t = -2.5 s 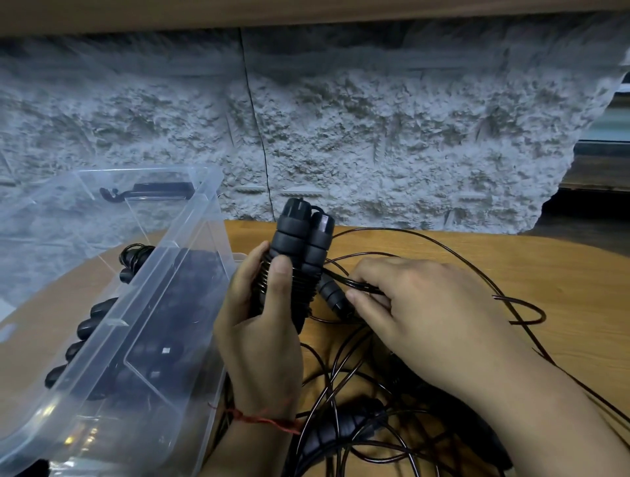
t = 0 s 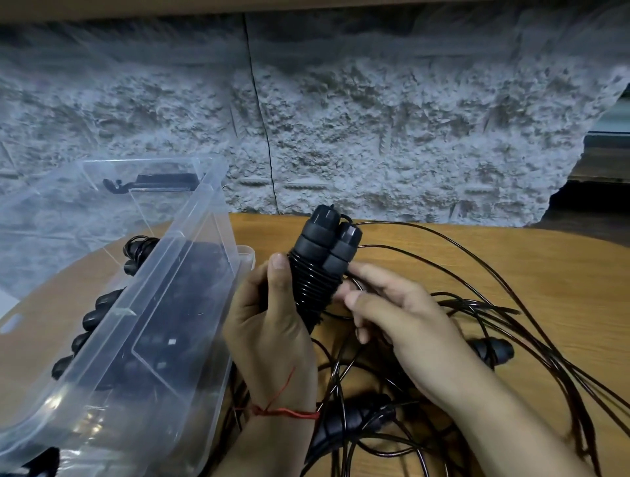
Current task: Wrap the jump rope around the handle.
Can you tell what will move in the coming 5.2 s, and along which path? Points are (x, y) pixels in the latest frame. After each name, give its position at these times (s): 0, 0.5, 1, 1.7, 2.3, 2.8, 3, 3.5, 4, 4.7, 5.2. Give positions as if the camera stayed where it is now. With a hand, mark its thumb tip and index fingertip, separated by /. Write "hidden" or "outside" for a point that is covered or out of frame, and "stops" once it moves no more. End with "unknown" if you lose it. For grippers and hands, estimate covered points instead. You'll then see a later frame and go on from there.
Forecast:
black jump rope with foam handles: (317, 268) (360, 259) (349, 270) (354, 290) (380, 320) (382, 324) (366, 304) (378, 319) (373, 318) (372, 320) (376, 329)
right hand: (347, 294)/(335, 260) (391, 245)/(374, 256) (378, 255)/(378, 249) (376, 268)/(381, 286) (436, 259)/(411, 311) (386, 272)/(383, 272) (363, 305)/(361, 269) (376, 294)/(373, 295) (375, 300)/(370, 300) (376, 307)/(377, 314) (374, 311)/(379, 315)

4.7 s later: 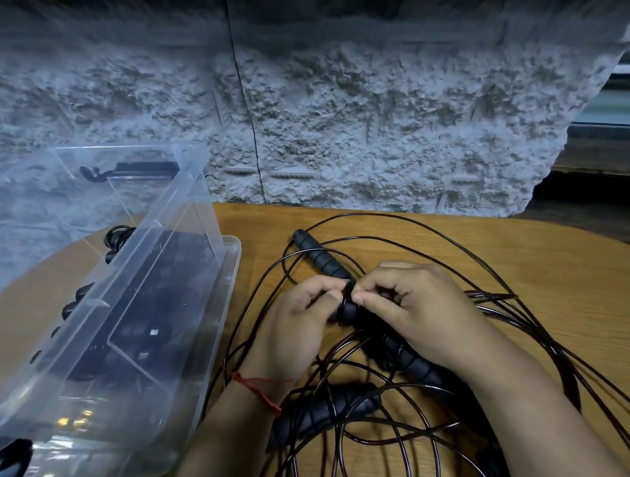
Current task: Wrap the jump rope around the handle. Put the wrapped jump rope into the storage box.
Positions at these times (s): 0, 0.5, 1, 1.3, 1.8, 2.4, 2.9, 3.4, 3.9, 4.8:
black jump rope with foam handles: (354, 310) (358, 319) (356, 325) (360, 311) (371, 311) (359, 325) (363, 310) (356, 290) (329, 228) hidden
left hand: (337, 289)/(352, 286) (346, 298)/(353, 296) (337, 304)/(348, 315) (337, 300)/(336, 317) (329, 284)/(347, 288) (315, 262)/(321, 270) (316, 263)/(330, 271) (327, 249)/(331, 272) (272, 217)/(305, 228) unknown
right hand: (358, 297)/(359, 304) (356, 301)/(361, 305) (346, 312)/(347, 306) (348, 341)/(329, 289) (344, 334)/(345, 296) (341, 342)/(325, 303) (345, 336)/(342, 263) (360, 319)/(348, 267) (355, 263)/(362, 153) unknown

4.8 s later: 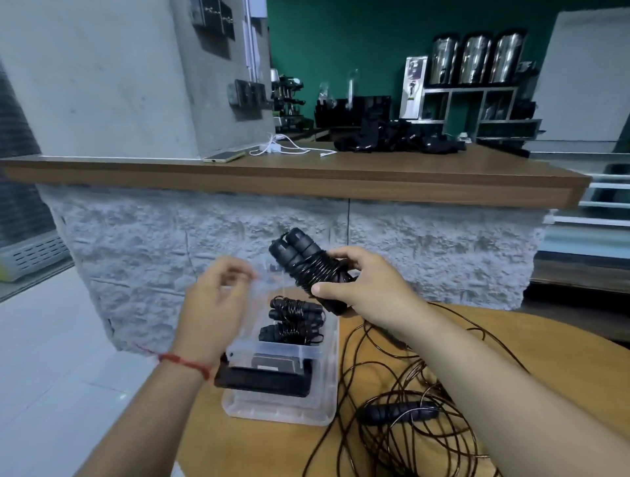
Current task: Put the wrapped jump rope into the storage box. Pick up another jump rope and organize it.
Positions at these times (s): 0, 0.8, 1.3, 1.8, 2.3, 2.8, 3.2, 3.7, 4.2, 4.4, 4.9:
black jump rope with foam handles: (313, 270) (271, 336) (266, 333) (265, 335) (294, 330) stops
black jump rope with foam handles: hidden hidden hidden hidden hidden outside outside (481, 371) (506, 270) (492, 275) (478, 269)
left hand: (246, 277)/(257, 276) (231, 294)/(236, 294) (232, 296)/(235, 290) (236, 304)/(238, 290) (276, 290)/(268, 275) (390, 346)/(378, 337) (407, 396)/(397, 402) (429, 259)/(427, 271) (500, 88)/(515, 101) (430, 29)/(445, 38) (483, 300)/(477, 293)
right hand: (312, 288)/(321, 255) (271, 366)/(290, 358) (278, 360)/(285, 356) (283, 336)/(285, 336) (340, 301)/(336, 290) (493, 345)/(482, 333) (566, 393)/(550, 384) (498, 339)/(493, 308) (399, 282)/(416, 243) (410, 293)/(421, 334) (486, 137)/(497, 172)

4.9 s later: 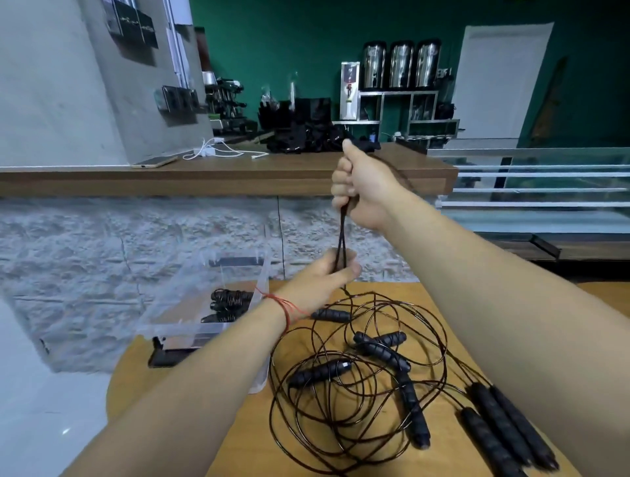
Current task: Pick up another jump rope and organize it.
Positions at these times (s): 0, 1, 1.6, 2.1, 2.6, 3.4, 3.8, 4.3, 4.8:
black jump rope with foam handles: (342, 241) (314, 233) (332, 226) (339, 232) (334, 250) (325, 250) (317, 225) (310, 230) (333, 253)
left hand: (357, 266)/(358, 262) (294, 158)/(302, 174) (278, 151)/(284, 166) (352, 228)/(345, 218) (321, 195)/(324, 214) (296, 171)/(302, 192) (284, 145)/(279, 168) (258, 135)/(264, 147) (322, 211)/(326, 232)
right hand: (346, 144)/(349, 170) (326, 265)/(316, 254) (333, 253)/(339, 285) (323, 179)/(337, 197) (342, 256)/(347, 216) (345, 274)/(338, 274) (379, 301)/(366, 294) (356, 296)/(356, 302) (356, 236)/(349, 249)

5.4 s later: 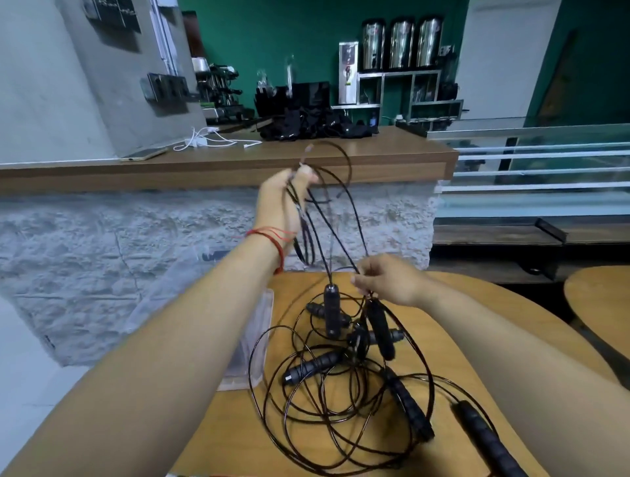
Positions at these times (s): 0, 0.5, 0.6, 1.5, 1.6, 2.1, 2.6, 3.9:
black jump rope with foam handles: (325, 236) (294, 229) (292, 228) (300, 200) (298, 202) (326, 233) (368, 237) (366, 290)
left hand: (306, 171)/(317, 186) (276, 155)/(289, 171) (272, 149)/(287, 166) (257, 93)/(272, 111) (261, 104)/(276, 121) (295, 130)/(310, 141) (310, 162)/(317, 165) (338, 287)/(351, 302)
right hand: (351, 277)/(362, 287) (368, 308)/(360, 303) (370, 311)/(364, 305) (339, 216)/(360, 227) (334, 225)/(357, 236) (305, 274)/(324, 259) (365, 240)/(373, 246) (378, 266)/(372, 268)

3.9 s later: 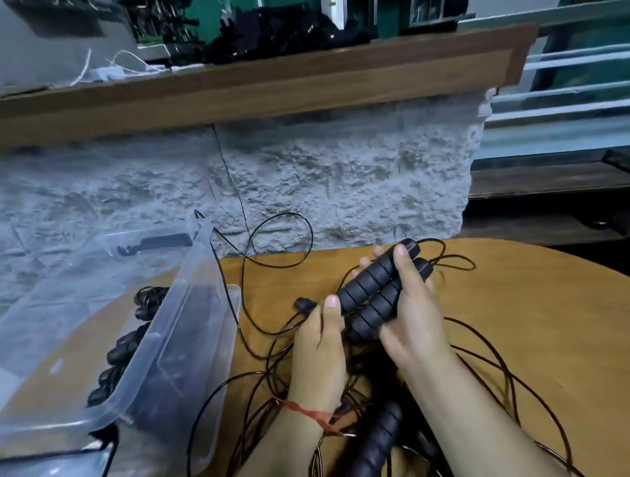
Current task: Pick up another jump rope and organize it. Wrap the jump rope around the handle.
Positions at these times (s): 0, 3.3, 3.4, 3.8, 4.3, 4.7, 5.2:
black jump rope with foam handles: (379, 292) (322, 281) (322, 275) (325, 257) (290, 247) (273, 250) (251, 247)
right hand: (397, 250)/(384, 252) (326, 263)/(316, 276) (326, 262)/(323, 289) (345, 243)/(344, 227) (344, 243)/(339, 267) (317, 272)/(340, 297) (361, 251)/(396, 266)

